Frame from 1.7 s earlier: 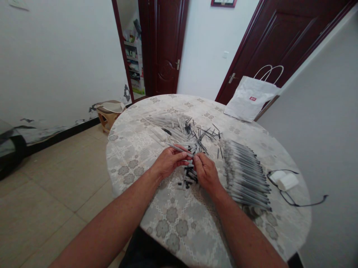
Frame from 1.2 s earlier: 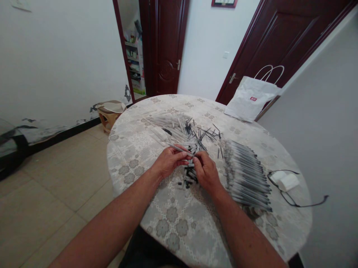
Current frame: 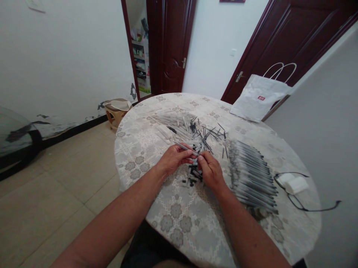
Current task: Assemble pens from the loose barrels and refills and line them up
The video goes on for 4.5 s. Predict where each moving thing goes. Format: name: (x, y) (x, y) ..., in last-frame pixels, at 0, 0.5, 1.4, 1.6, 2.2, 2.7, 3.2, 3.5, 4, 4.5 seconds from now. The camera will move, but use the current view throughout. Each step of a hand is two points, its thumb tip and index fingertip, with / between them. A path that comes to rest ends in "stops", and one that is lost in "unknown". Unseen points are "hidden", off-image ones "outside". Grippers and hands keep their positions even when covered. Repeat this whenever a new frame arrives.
translucent gel pen: (189, 150) (191, 150) (202, 143) (198, 144) (188, 149) (186, 149) (189, 149) (191, 151) (250, 155) (248, 158)
left hand: (194, 152)/(192, 151) (193, 152)/(193, 154) (189, 158)/(189, 157) (185, 146)/(184, 140) (177, 139)/(175, 138) (177, 139)/(174, 138) (178, 140)/(175, 139) (189, 145)/(187, 143) (183, 146)/(181, 144) (180, 148)/(179, 146)
right hand: (200, 157)/(198, 163) (202, 156)/(199, 155) (211, 152)/(208, 149) (208, 154)/(206, 151) (200, 159)/(197, 157) (196, 161)/(192, 157) (197, 156)/(195, 158) (195, 158)/(193, 157) (252, 158)/(247, 156) (256, 162)/(250, 160)

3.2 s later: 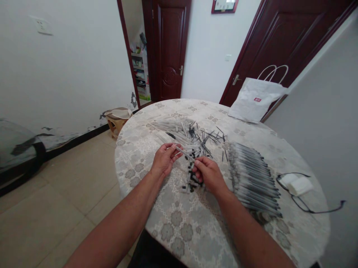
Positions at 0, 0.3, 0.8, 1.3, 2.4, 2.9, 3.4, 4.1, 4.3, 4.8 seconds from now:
translucent gel pen: (186, 154) (189, 156) (248, 156) (247, 160) hidden hidden hidden hidden hidden hidden
thin black ink refill: hidden hidden hidden hidden hidden hidden hidden (206, 155) (204, 153) (191, 155)
left hand: (175, 145)/(173, 145) (186, 150)/(184, 149) (181, 151)/(179, 150) (178, 154)/(178, 151) (168, 157)/(175, 150) (182, 162)/(184, 162) (180, 163)/(178, 159) (175, 159)/(174, 160) (183, 157)/(183, 157) (181, 148)/(180, 147)
right hand: (194, 161)/(193, 163) (193, 163)/(191, 162) (250, 159)/(245, 158) (255, 164)/(248, 161) (208, 163)/(203, 158) (207, 163)/(203, 159) (204, 164)/(207, 164) (208, 163)/(209, 165) (204, 160)/(204, 162) (199, 163)/(195, 160)

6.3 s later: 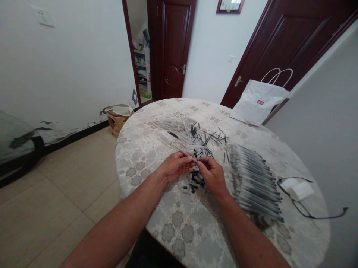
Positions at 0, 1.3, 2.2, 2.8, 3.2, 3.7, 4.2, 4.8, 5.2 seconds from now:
translucent pen barrel: (187, 155) (179, 148) (185, 152) (186, 154) (185, 153) (186, 154) stops
left hand: (194, 159)/(193, 157) (184, 148)/(182, 149) (193, 158)/(194, 153) (195, 159)/(195, 156) stops
right hand: (198, 162)/(197, 162) (208, 179)/(207, 179) (200, 161)/(200, 160) (201, 162)/(199, 160) (202, 163)/(200, 161) (202, 162)/(199, 166) (201, 164)/(199, 167) (201, 163)/(200, 169) (201, 165)/(202, 162)

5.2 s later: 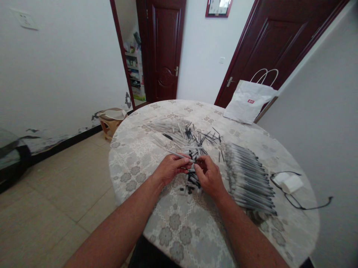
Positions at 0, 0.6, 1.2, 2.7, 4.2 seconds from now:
translucent pen barrel: (182, 157) (182, 157) (182, 156) (197, 148) (192, 155)
left hand: (191, 160)/(191, 159) (191, 160)/(191, 160) (191, 161)/(191, 160) (191, 164)/(192, 160) (177, 156)/(177, 152)
right hand: (196, 165)/(197, 163) (196, 166)/(196, 164) (198, 163)/(196, 171) (208, 158)/(205, 155) (206, 160)/(203, 158)

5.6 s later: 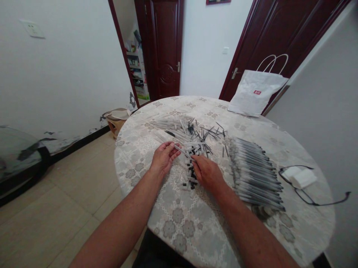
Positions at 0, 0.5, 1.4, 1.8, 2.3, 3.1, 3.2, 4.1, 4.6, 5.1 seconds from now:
translucent pen barrel: (183, 152) (184, 152) (250, 162) (253, 166) hidden hidden hidden hidden hidden hidden
left hand: (175, 144)/(173, 144) (177, 145)/(175, 145) (186, 149)/(184, 150) (176, 145)/(176, 144) (172, 147)/(174, 146) (166, 149)/(169, 143) (168, 151)/(168, 142) (174, 141)/(165, 135) (177, 147)/(175, 139) (188, 158)/(183, 148)
right hand: (194, 163)/(189, 158) (195, 159)/(192, 160) (252, 165)/(248, 165) (260, 170)/(255, 168) (234, 169)/(230, 169) (217, 174)/(214, 173) (210, 170)/(208, 169) (204, 167)/(202, 163) (205, 161)/(202, 159) (210, 162)/(207, 157)

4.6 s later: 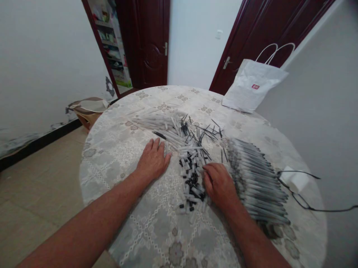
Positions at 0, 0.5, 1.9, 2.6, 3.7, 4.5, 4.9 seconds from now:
translucent pen barrel: hidden hidden hidden (171, 164) (168, 160) (191, 172) (191, 176)
thin black ink refill: hidden hidden hidden (211, 159) (210, 169) (206, 179) hidden
left hand: (171, 155)/(167, 143) (185, 170)/(178, 156) (175, 169)/(173, 160) (171, 169)/(172, 165) (167, 159)/(164, 158) (186, 171)/(186, 166) (192, 178)/(193, 174)
right hand: (206, 173)/(202, 170) (211, 173)/(207, 166) (211, 172)/(212, 171) (214, 170)/(212, 168) (225, 175)/(219, 172) (214, 185)/(207, 178) (206, 186)/(202, 181)

